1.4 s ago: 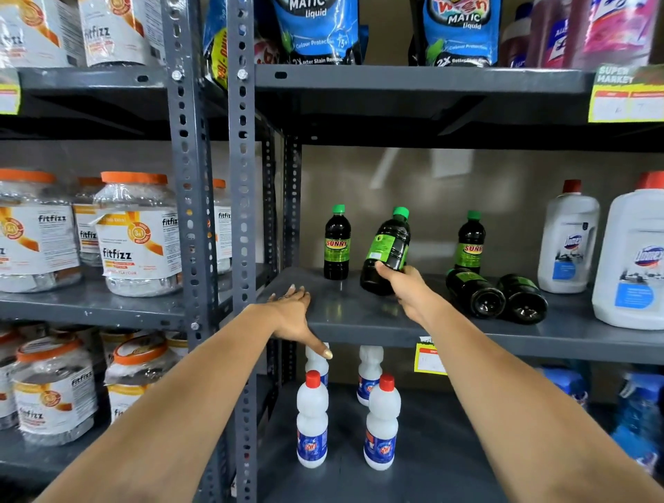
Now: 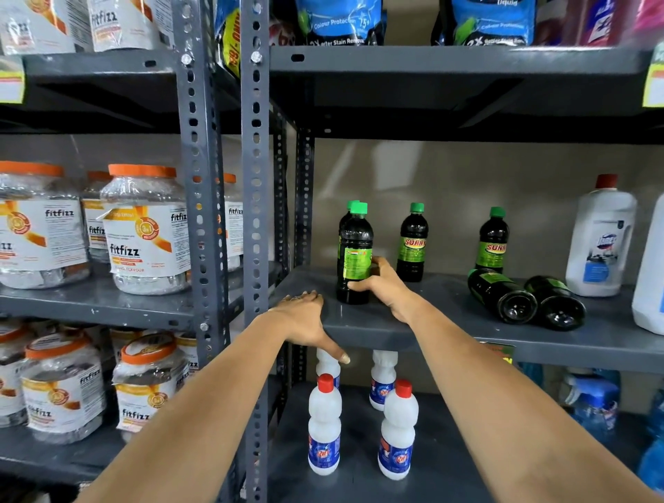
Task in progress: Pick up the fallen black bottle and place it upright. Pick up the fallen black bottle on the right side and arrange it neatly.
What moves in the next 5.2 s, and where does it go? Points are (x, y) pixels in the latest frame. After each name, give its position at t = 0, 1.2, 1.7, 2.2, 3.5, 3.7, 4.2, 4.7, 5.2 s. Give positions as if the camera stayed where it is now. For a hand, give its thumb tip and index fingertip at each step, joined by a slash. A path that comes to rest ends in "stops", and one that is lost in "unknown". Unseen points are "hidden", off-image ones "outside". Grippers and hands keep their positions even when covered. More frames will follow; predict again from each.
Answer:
black Sunny bottle with green cap: (501, 296) (501, 296) (500, 296) (499, 296) (430, 258) (430, 259) (426, 258) stops
left hand: (347, 360)/(320, 297) (348, 358)/(322, 302) (405, 355)/(385, 303) (395, 355)/(383, 302) (394, 355)/(383, 300) (395, 354)/(383, 300) (394, 354)/(382, 300) (438, 347)/(395, 306) (511, 367)/(488, 312)
right hand: (349, 288)/(363, 262) (344, 282)/(362, 260) (480, 278)/(493, 264) (475, 285)/(498, 286) (419, 287)/(445, 260) (422, 289)/(441, 260) (417, 290)/(439, 257) (441, 254)/(471, 239) (532, 283)/(561, 287)

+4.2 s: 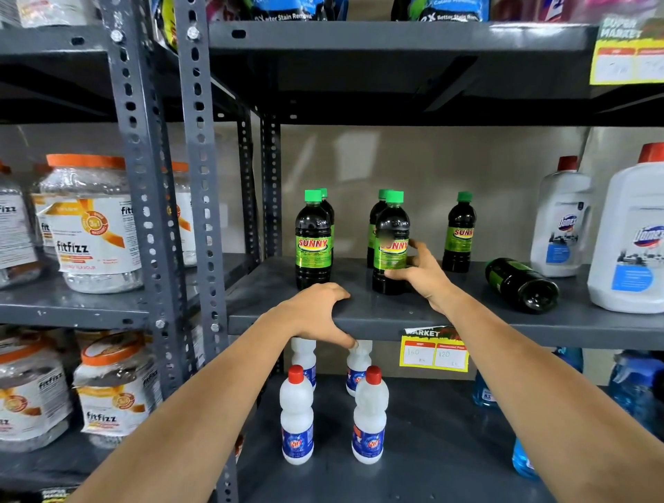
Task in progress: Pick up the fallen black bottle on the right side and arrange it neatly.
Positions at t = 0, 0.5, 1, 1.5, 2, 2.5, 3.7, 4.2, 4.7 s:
black Sunny bottle with green cap: (521, 284) (521, 284) (524, 285) (504, 251) (498, 247) (494, 247) (487, 247) (488, 247) (494, 251)
left hand: (357, 342)/(348, 289) (397, 333)/(360, 294) (470, 349)/(452, 296) (466, 341)/(452, 295) (466, 340)/(453, 295) (465, 339)/(453, 294) (468, 339)/(452, 297) (402, 265)/(375, 255) (420, 283)/(390, 266)
right hand: (383, 277)/(405, 244) (403, 240)/(434, 223) (494, 265)/(523, 269) (494, 243)/(502, 248) (485, 266)/(495, 246) (478, 270)/(490, 252) (472, 278)/(489, 253) (472, 279)/(488, 255) (481, 280)/(497, 259)

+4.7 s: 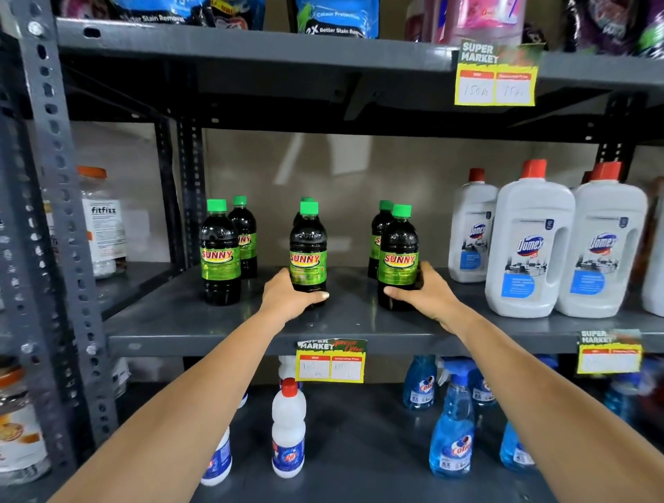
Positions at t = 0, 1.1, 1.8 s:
left hand: (327, 293)/(303, 276) (241, 320)/(218, 301) (209, 357)/(175, 300)
right hand: (385, 290)/(405, 268) (324, 250)/(341, 232) (204, 280)/(228, 267)

